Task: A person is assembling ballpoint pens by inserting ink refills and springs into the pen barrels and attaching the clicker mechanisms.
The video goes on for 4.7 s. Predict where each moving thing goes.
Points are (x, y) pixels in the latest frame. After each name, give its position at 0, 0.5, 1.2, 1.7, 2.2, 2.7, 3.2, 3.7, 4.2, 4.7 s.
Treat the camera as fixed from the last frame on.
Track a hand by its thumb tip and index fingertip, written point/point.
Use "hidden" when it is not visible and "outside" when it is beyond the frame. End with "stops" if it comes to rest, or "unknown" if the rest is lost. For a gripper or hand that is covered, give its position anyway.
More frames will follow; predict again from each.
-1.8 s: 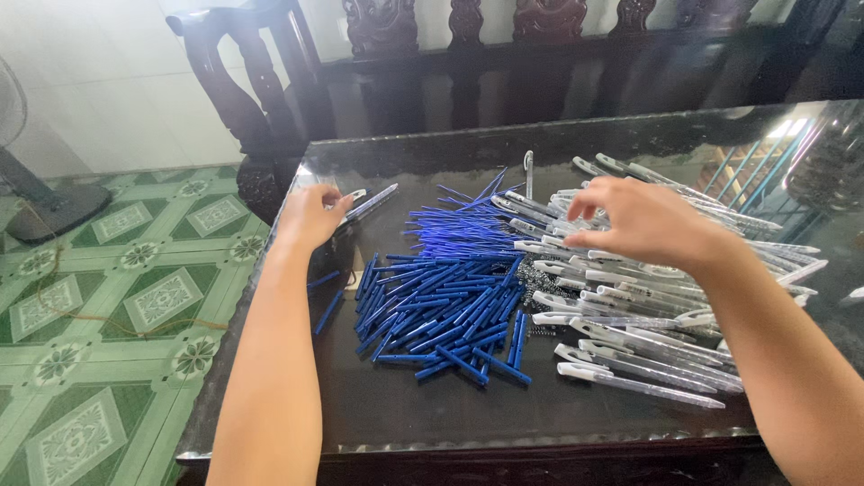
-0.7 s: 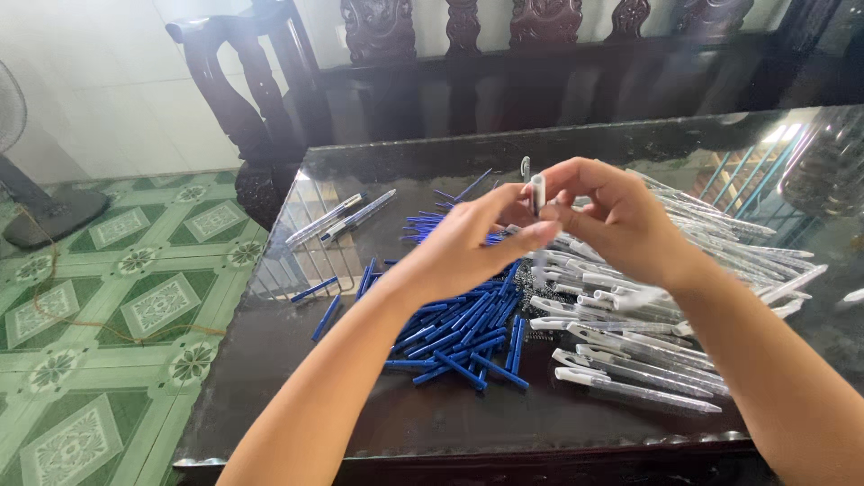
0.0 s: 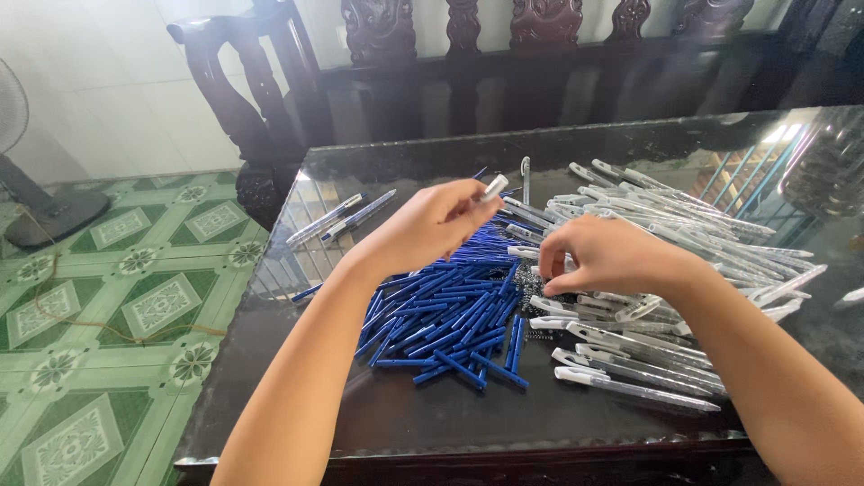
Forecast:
clear pen barrel with white clip: (466, 213) (476, 237) (479, 245) (481, 245) (486, 243) (484, 251) (466, 225) (460, 218) (470, 233) (474, 254)
thin blue ink refill: hidden hidden hidden hidden hidden hidden hidden hidden (613, 127) (577, 181)
small metal spring: hidden hidden (533, 244) (541, 212) (538, 204) (545, 202) hidden hidden hidden hidden
left hand: (488, 209)/(493, 214) (505, 238)/(510, 231) (507, 253)/(510, 241) (509, 255)/(516, 236) (517, 245)/(525, 226) (524, 250)/(532, 236) (491, 207)/(497, 208) (492, 208)/(497, 206) (509, 226)/(511, 223) (529, 238)/(537, 224)
right hand: (544, 292)/(551, 285) (545, 279)/(552, 282) (536, 255)/(517, 246) (549, 216)/(541, 172) (541, 219)/(545, 178) (540, 216)/(550, 171) (522, 214)/(512, 170) (498, 266)/(494, 267) (574, 168)/(586, 118) (526, 223)/(530, 204)

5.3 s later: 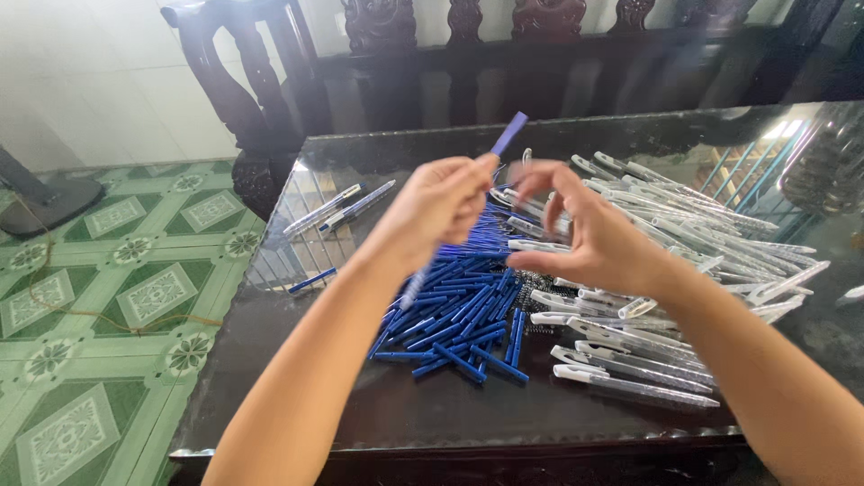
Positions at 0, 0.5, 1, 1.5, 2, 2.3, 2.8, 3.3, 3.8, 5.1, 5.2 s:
clear pen barrel with white clip: (439, 243) (429, 239) (435, 240) (462, 241) (463, 236) (467, 236) (468, 195) (496, 204) (500, 203) (423, 176) (359, 176)
thin blue ink refill: (489, 161) (474, 160) (493, 182) (519, 212) (511, 204) hidden hidden hidden hidden hidden hidden
dark blue clicker tube: (512, 336) (515, 328) (547, 246) (583, 155) (555, 181) (525, 211) (533, 185) hidden hidden hidden hidden
left hand: (486, 160)/(487, 189) (476, 149)/(478, 184) (495, 174)/(498, 205) (519, 214)/(521, 236) (518, 198)/(519, 230) (514, 192)/(527, 186) (495, 201)/(487, 191) (520, 213)/(526, 194) (522, 217)/(528, 191) (439, 192)/(446, 182) (374, 188)/(379, 173)
right hand: (513, 271)/(513, 187) (519, 334)/(523, 312) (553, 225)/(539, 215) (583, 159)/(575, 150) (542, 194)/(540, 181) (530, 204)/(520, 220) (543, 186)/(542, 182) (550, 180)/(559, 220) (553, 174)/(574, 231) (546, 206)/(547, 192) (559, 219)/(561, 204)

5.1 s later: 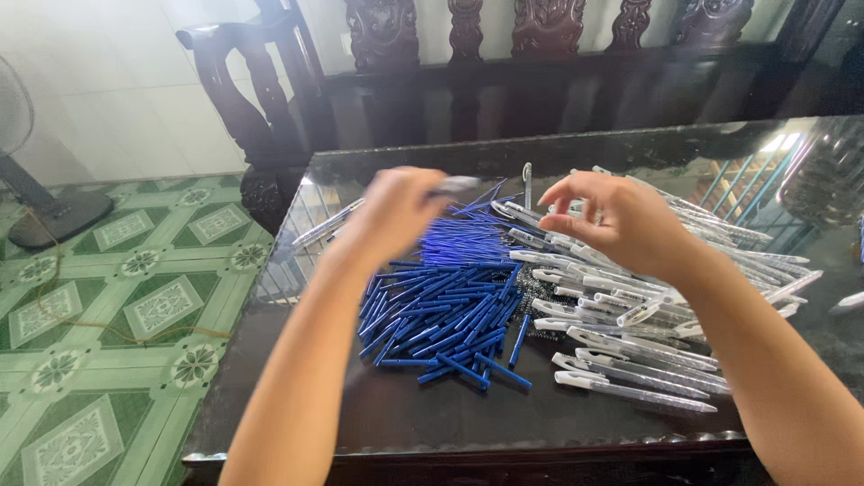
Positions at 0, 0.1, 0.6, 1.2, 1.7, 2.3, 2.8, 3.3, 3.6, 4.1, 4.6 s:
clear pen barrel with white clip: (425, 193) (364, 193) (338, 223) stops
clear pen barrel with white clip: hidden hidden hidden (601, 192) (468, 238) (468, 269) (469, 287) (471, 288) (470, 288) (475, 284) (495, 270)
small metal spring: hidden hidden hidden hidden hidden hidden (534, 269) (529, 259) (531, 259) (530, 224) (538, 212)
left hand: (441, 208)/(447, 199) (378, 204)/(383, 190) (353, 219)/(350, 212) (492, 206)/(486, 176) (488, 230)/(494, 211) (490, 268)/(492, 260) (488, 285)/(493, 277) (487, 286)/(496, 276) (488, 283)/(499, 274) (488, 280)/(504, 268) (503, 269)/(522, 256)
right hand: (543, 221)/(544, 208) (556, 234)/(558, 219) (574, 256)/(582, 247) (593, 166)/(595, 157) (539, 267)/(532, 260) (538, 275)/(545, 277) (535, 274)/(535, 273) (546, 266)/(530, 269) (537, 269)/(531, 263) (538, 223)/(530, 214) (544, 211)/(537, 202)

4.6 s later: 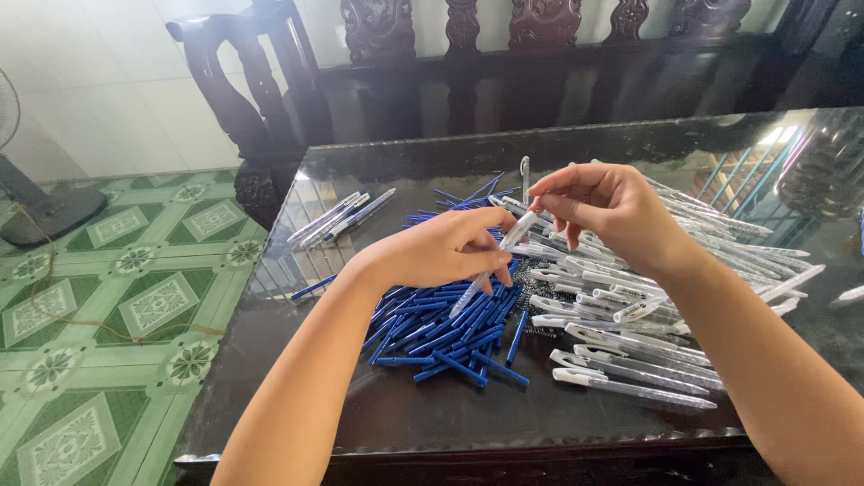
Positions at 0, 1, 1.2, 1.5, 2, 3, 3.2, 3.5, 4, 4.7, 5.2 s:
clear pen barrel with white clip: (493, 263) (465, 246) (469, 251) (468, 253) (442, 231) (424, 213) (436, 235) (462, 239) (466, 242) (434, 237) (431, 237)
thin blue ink refill: hidden hidden hidden hidden hidden hidden (581, 161) (577, 167) (575, 180) (479, 140) (474, 146)
left hand: (501, 262)/(520, 248) (500, 228)/(507, 233) (508, 237)/(517, 240) (509, 241)/(519, 246) (482, 237)/(477, 231) (474, 225)/(467, 218) (490, 234)/(486, 226) (516, 221)/(527, 230) (526, 198)/(531, 231) (470, 157)/(484, 166) (473, 146)/(474, 184)
right hand: (542, 203)/(535, 193) (532, 216)/(506, 181) (532, 212)/(519, 197) (535, 206)/(531, 200) (536, 198)/(523, 175) (523, 236)/(529, 239) (555, 181)/(547, 196) (553, 184)/(540, 193) (530, 203)/(516, 191) (519, 294)/(504, 285) (515, 287)/(502, 281)

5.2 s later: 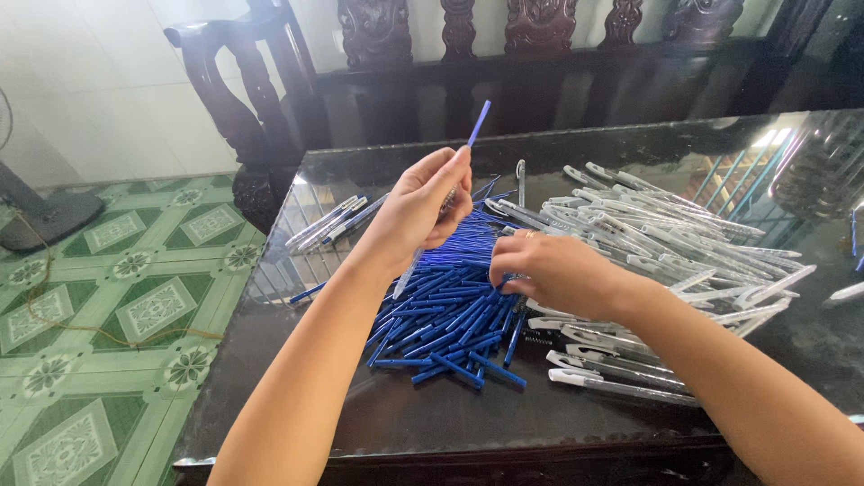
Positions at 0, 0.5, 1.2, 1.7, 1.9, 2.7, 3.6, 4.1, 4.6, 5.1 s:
clear pen barrel with white clip: (425, 238) (448, 241) (462, 244) (460, 242) (459, 239) (466, 241) (372, 208) (340, 243) stops
clear pen barrel with white clip: hidden hidden hidden hidden hidden hidden hidden hidden (553, 237) (446, 233)
thin blue ink refill: (467, 149) (503, 206) (518, 211) (517, 207) (509, 202) hidden hidden hidden hidden hidden
dark blue clicker tube: hidden (566, 163) (568, 165) (579, 159) (569, 162) (519, 216) hidden hidden hidden hidden
left hand: (466, 149)/(468, 185) (498, 206)/(497, 231) (516, 214)/(514, 236) (514, 205)/(516, 225) (511, 200)/(516, 211) (479, 251)/(527, 174) (398, 201)/(410, 194) (362, 217)/(354, 200) (534, 230)/(529, 190) (480, 202)/(487, 191)
right hand: (510, 288)/(498, 282) (563, 167)/(555, 135) (572, 165)/(561, 134) (581, 161)/(574, 127) (573, 163)/(567, 142) (528, 215)/(518, 210) (551, 215)/(551, 223) (565, 277)/(579, 265) (550, 195)/(539, 189) (503, 284)/(502, 276)

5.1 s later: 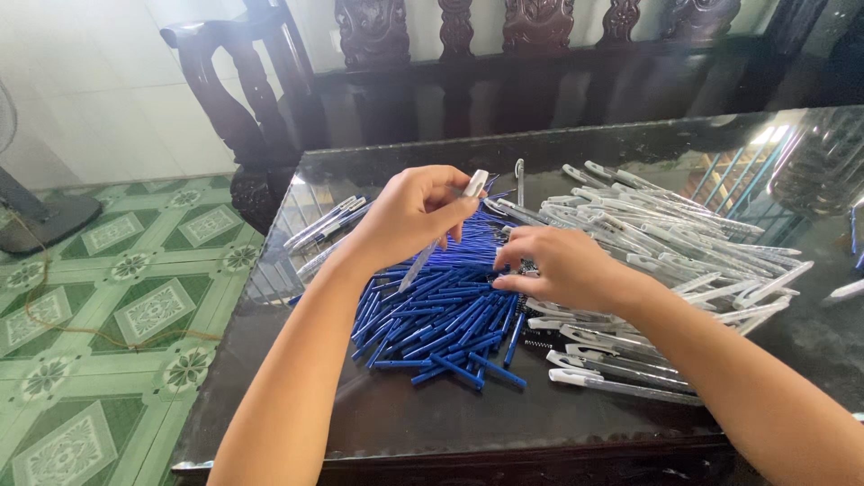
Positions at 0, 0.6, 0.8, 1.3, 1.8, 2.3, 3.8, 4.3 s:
clear pen barrel with white clip: (443, 232) (468, 271) (466, 270) (466, 238) (468, 241) (475, 221) (481, 249) (478, 238)
small metal spring: hidden (514, 235) (512, 240) (513, 235) (514, 242) (524, 221) (541, 216) (535, 194)
left hand: (476, 202)/(483, 190) (487, 247)/(486, 238) (496, 248)/(493, 231) (500, 235)/(495, 229) (501, 240)/(503, 253) (510, 213)/(508, 221) (518, 246)/(500, 267) (524, 231)/(503, 263)
right hand: (500, 284)/(500, 276) (520, 241)/(517, 239) (515, 239)/(513, 243) (517, 240)/(511, 239) (521, 246)/(513, 249) (526, 223)/(528, 246) (548, 209)/(539, 214) (545, 186)/(535, 191)

